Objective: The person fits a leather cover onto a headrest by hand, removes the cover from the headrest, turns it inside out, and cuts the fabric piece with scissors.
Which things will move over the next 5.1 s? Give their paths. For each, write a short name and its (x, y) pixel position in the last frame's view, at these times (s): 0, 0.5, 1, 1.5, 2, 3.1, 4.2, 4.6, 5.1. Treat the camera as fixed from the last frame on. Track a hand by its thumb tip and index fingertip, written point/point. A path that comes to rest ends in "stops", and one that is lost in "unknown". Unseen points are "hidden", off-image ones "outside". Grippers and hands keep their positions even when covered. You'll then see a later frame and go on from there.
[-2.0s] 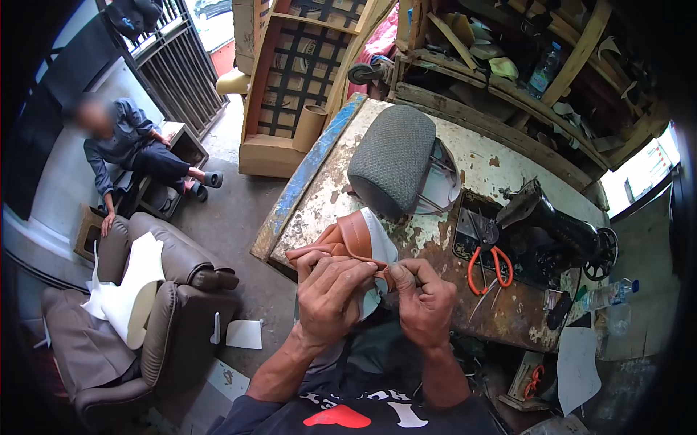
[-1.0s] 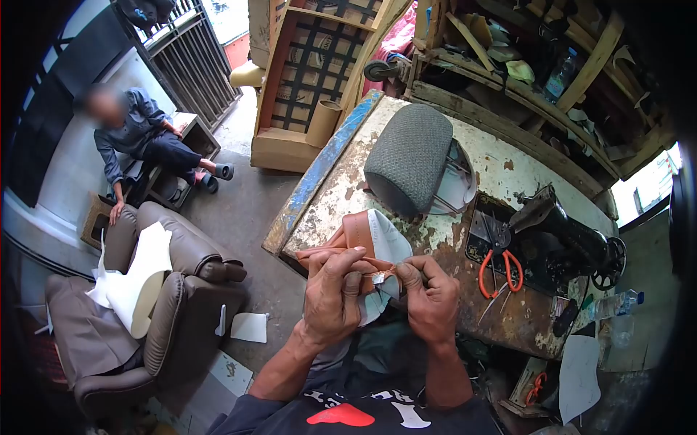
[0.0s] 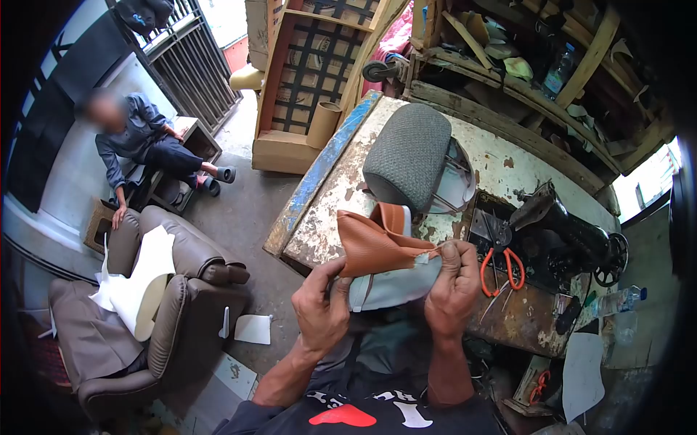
brown leather cover with white backing: (383, 259) (122, 262) (131, 271) (141, 280) (151, 289) stops
grey fabric headrest: (406, 157) (406, 157) (406, 157) (406, 157) (397, 138) (376, 143) (438, 290) (438, 290) (425, 252)
brown leather cover with white backing: (455, 181) (455, 181) (455, 181) (455, 181) (455, 181) (422, 184) (473, 238) (427, 229) (420, 244)
flat brown leather panel with white backing: (583, 374) (583, 374) (583, 374) (590, 370) (620, 349) (522, 290) stops
left hand: (346, 275)/(344, 260) (135, 288)/(131, 287) (421, 389)/(430, 378) (436, 315)/(446, 311) (375, 183)/(384, 167) (341, 140)/(319, 133) (382, 202)/(419, 184) (399, 147)/(406, 151) (365, 190)/(364, 190)
right hand: (447, 245)/(440, 247) (455, 254)/(448, 260) (493, 293)/(492, 292) (565, 382)/(586, 363) (616, 367)/(617, 367) (442, 209)/(439, 199) (583, 252)/(571, 244) (488, 279)/(474, 286) (496, 262)/(483, 265)

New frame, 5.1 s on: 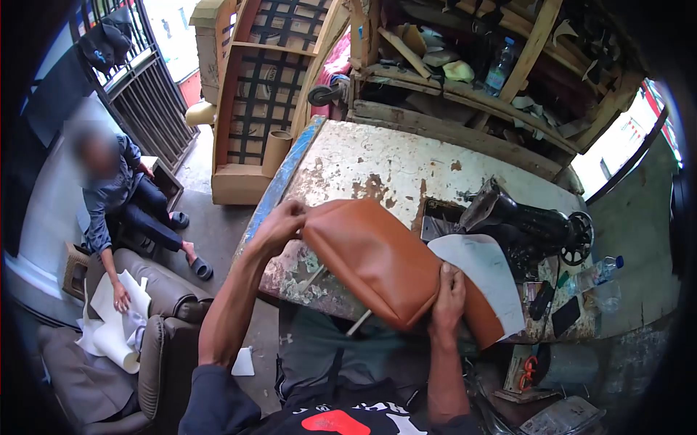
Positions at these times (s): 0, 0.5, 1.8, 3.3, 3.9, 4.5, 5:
grey fabric headrest: (368, 266) (348, 279) (348, 267) (347, 269) (341, 277) (337, 274) (333, 261)
brown leather cover with white backing: (370, 259) (354, 280) (357, 276) (347, 226) (341, 236) (337, 236) (393, 291)
left hand: (312, 215)/(312, 215) (291, 246)/(284, 253) (313, 283)/(315, 232) (284, 272)/(277, 248) (279, 257)/(260, 240) (275, 252)/(260, 233) (282, 253)/(257, 232)
right hand: (447, 265)/(436, 269) (426, 249)/(418, 263) (369, 327)/(392, 280) (446, 251)/(425, 229) (402, 278)/(426, 247) (387, 285)/(417, 253) (426, 332)/(447, 300)

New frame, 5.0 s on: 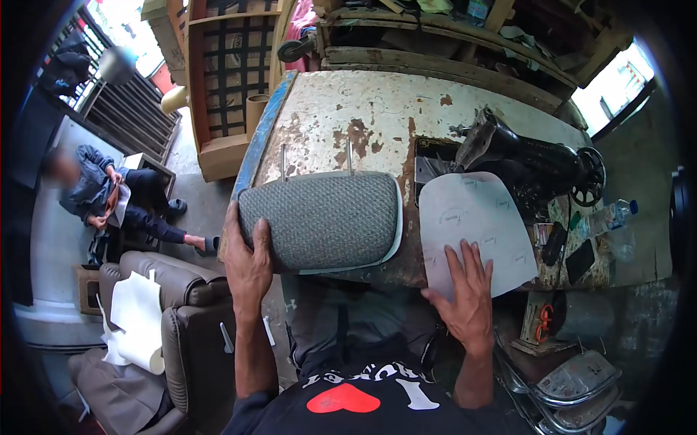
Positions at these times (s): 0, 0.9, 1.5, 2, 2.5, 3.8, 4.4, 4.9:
grey fabric headrest: (318, 221) (302, 223) (228, 220) hidden hidden (311, 237) (315, 257) (227, 257)
flat brown leather panel with white backing: (475, 232) (486, 262) (310, 225) (308, 221) (316, 218) (313, 194) (324, 205) (354, 204)
left hand: (260, 222)/(234, 205) (257, 261)/(240, 239) (250, 253)/(251, 238) (237, 257)/(243, 259) (246, 258)/(247, 261) (251, 228)/(229, 196) (266, 258)/(259, 231) (140, 241)/(138, 234)
right hand: (430, 287)/(450, 250) (490, 247)/(507, 219) (210, 175)/(186, 123) (384, 265)/(393, 274) (386, 254)/(393, 262) (375, 208)/(380, 181) (390, 226)/(388, 200) (460, 152)/(447, 127)

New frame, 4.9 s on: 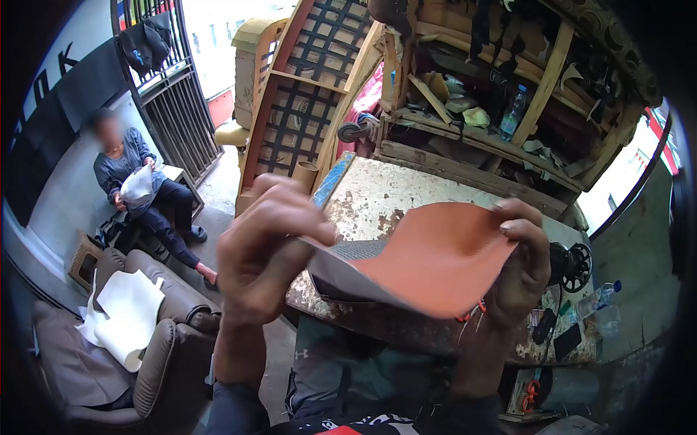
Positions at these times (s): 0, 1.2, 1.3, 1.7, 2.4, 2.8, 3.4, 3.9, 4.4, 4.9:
flat brown leather panel with white backing: (425, 261) (470, 296) (474, 297) (493, 300) (439, 327) (414, 334) (410, 357) (422, 349) (425, 346) (433, 350)
orange-handled scissors: (472, 312) (472, 312) (472, 312) (472, 312) (472, 312) (472, 312) (472, 312) (465, 286) (482, 312) (477, 343)
left hand: (318, 236)/(330, 231) (454, 281)/(455, 261) (458, 282)/(455, 259) (469, 285)/(464, 258) (411, 300)/(407, 283) (389, 305)/(387, 287) (418, 335)/(418, 324) (426, 337)/(424, 331) (429, 332)/(429, 328) (439, 334)/(442, 324)
right hand: (492, 235)/(491, 222) (491, 298)/(501, 278) (495, 296)/(507, 275) (530, 282)/(530, 265) (503, 297)/(503, 276) (472, 312)/(477, 292) (473, 304)/(478, 286) (467, 302)/(479, 292) (474, 333)/(482, 318) (469, 377)/(490, 333)

